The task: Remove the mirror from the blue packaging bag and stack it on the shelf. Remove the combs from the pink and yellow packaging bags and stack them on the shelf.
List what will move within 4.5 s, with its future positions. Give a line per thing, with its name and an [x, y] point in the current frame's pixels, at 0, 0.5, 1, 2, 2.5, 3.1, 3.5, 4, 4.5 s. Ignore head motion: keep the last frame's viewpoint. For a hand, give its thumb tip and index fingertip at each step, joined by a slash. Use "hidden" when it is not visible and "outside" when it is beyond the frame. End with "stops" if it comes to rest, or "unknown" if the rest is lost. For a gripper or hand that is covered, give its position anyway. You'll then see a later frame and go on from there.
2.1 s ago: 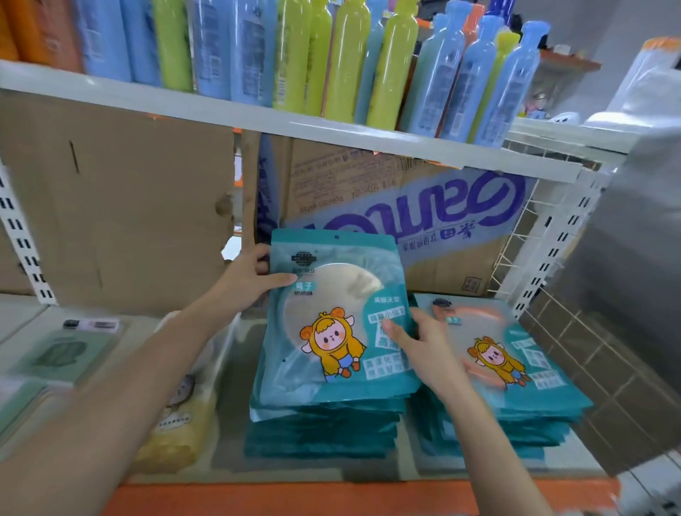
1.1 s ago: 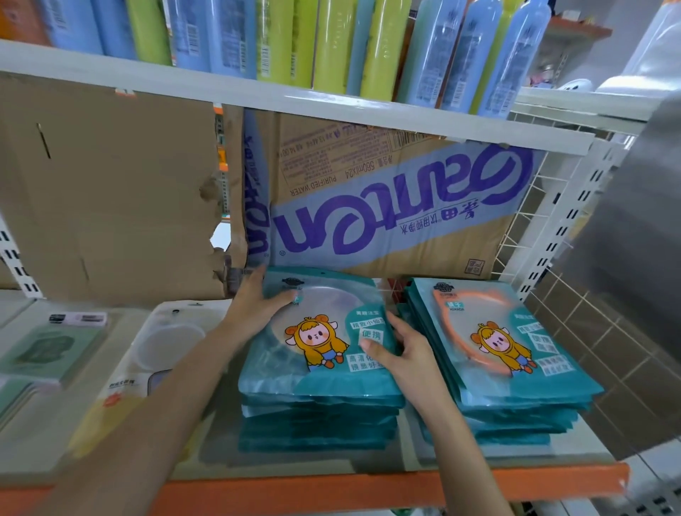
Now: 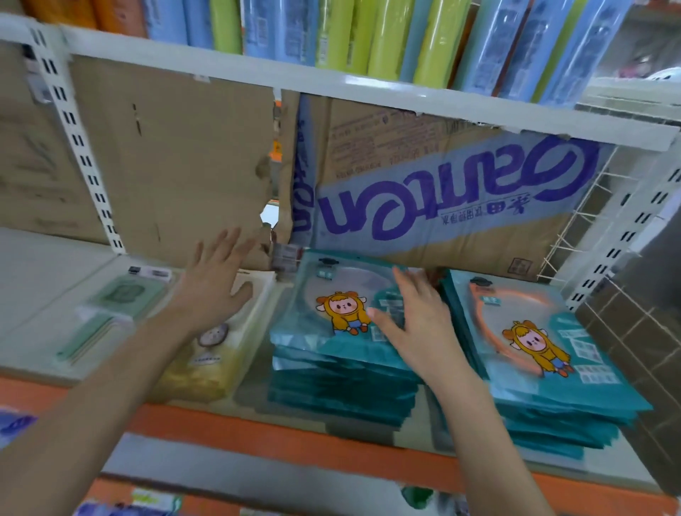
left hand: [254, 276]/[252, 233] [55, 291]/[55, 233] outside outside outside outside outside outside outside
right hand: [366, 304]/[391, 259] [141, 301]/[173, 248] outside outside outside outside outside outside outside

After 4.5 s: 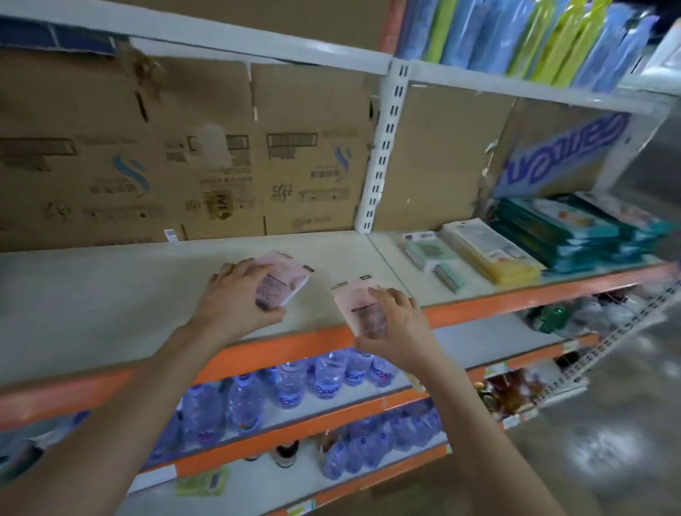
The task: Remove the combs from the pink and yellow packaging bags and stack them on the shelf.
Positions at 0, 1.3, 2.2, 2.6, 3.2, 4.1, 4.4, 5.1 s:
cream-handled comb in pink sleeve: [366, 314] [463, 227] [498, 208] [476, 205] [474, 182] [461, 236] [460, 239] [466, 238]
light blue comb in pink sleeve: [275, 285] [392, 250] [440, 229] stops
left hand: [284, 312]/[274, 262] [406, 261]/[376, 246] [465, 212]/[474, 203] [447, 198]/[456, 191] [441, 191]/[413, 177] [417, 241]/[415, 234] [415, 244]/[406, 240] [420, 247]/[405, 231]
right hand: [356, 338]/[369, 286] [460, 245]/[446, 220] [485, 222]/[449, 213] [475, 235]/[469, 234] [472, 225]/[474, 223] [455, 277]/[452, 266] [456, 276]/[452, 263] [460, 283]/[456, 268]

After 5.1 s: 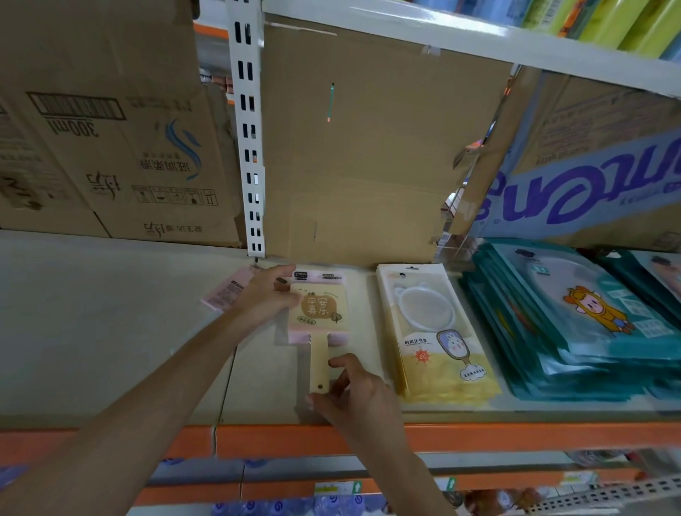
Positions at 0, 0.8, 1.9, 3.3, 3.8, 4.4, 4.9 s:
light blue comb in pink sleeve: [228, 295] [228, 295] [222, 267] [318, 244] [332, 238] [332, 307] [332, 310]
left hand: [300, 297]/[296, 267] [303, 289]/[297, 261] [242, 277]/[222, 243] [285, 250]/[291, 247] [310, 252]/[306, 245] [303, 274]/[306, 267] [299, 272]/[290, 256]
right hand: [303, 386]/[323, 352] [309, 396]/[329, 353] [332, 327]/[335, 288] [357, 276]/[378, 236] [317, 316]/[324, 314] [325, 367]/[324, 365] [319, 360]/[330, 365]

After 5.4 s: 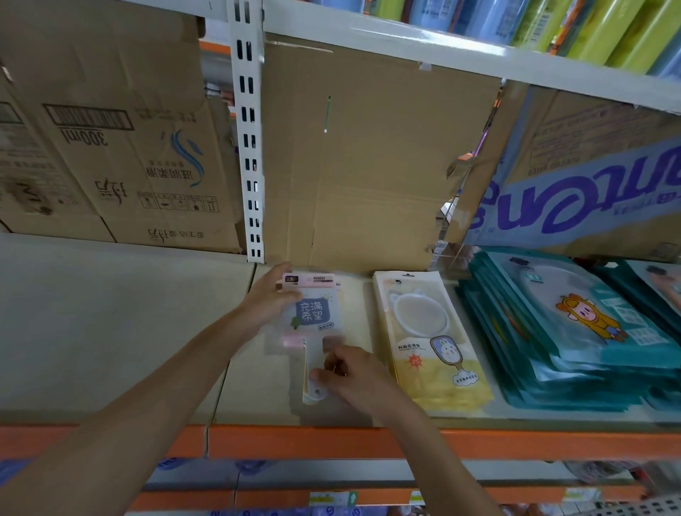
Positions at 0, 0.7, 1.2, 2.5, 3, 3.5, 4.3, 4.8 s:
left hand: [302, 293]/[292, 262] [306, 318]/[287, 276] [302, 339]/[307, 295] [311, 398]/[316, 344] [306, 398]/[329, 351] [311, 398]/[326, 342] [312, 426]/[330, 377] [316, 431]/[307, 361]
right hand: [307, 368]/[313, 355] [338, 334]/[353, 319] [328, 331]/[340, 314] [316, 390]/[311, 362] [311, 388]/[309, 361] [326, 388]/[313, 352] [321, 391]/[316, 383] [327, 387]/[323, 366]

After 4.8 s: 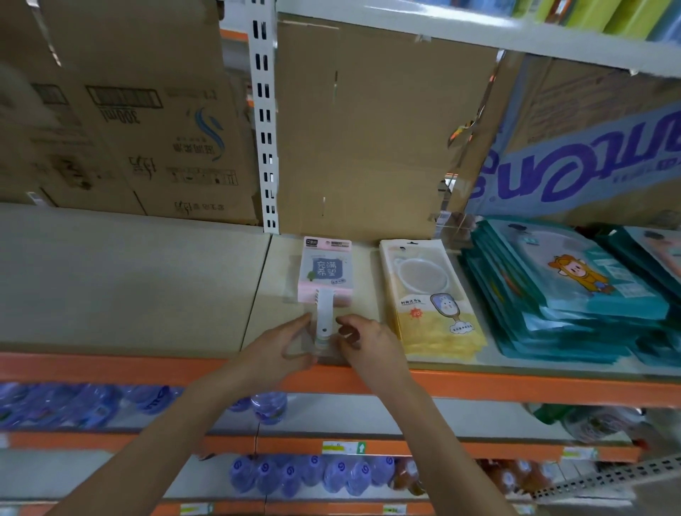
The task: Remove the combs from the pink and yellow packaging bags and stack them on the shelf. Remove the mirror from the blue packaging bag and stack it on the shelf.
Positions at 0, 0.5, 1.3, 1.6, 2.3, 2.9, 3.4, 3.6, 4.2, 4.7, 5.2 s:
left hand: [327, 363]/[319, 312] [231, 330]/[224, 271] outside outside outside outside outside outside outside outside outside
right hand: [336, 332]/[333, 316] [276, 322]/[278, 273] outside outside outside outside outside outside outside outside outside

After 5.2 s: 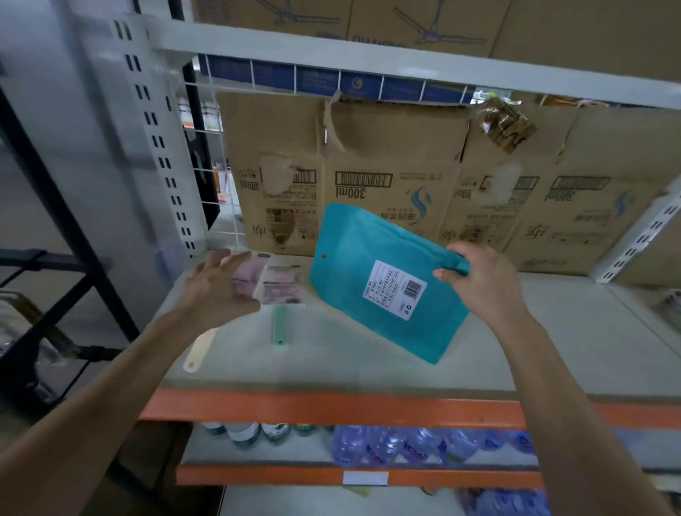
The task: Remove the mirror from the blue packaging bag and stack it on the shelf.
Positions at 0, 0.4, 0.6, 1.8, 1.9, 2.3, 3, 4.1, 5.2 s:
teal mirror pouch with cartoon: [390, 283] [471, 316] [534, 335] outside outside outside outside outside outside
cream-handled comb in pink sleeve: [236, 285] [311, 302] [372, 314] outside outside outside outside outside outside
left hand: [259, 305]/[249, 252] [324, 329]/[334, 271] [383, 344]/[386, 279] outside/[663, 303] outside/[659, 299] outside/[651, 303] outside outside outside
right hand: [435, 267]/[440, 247] [535, 314]/[543, 288] [617, 337]/[624, 310] outside outside outside outside outside outside

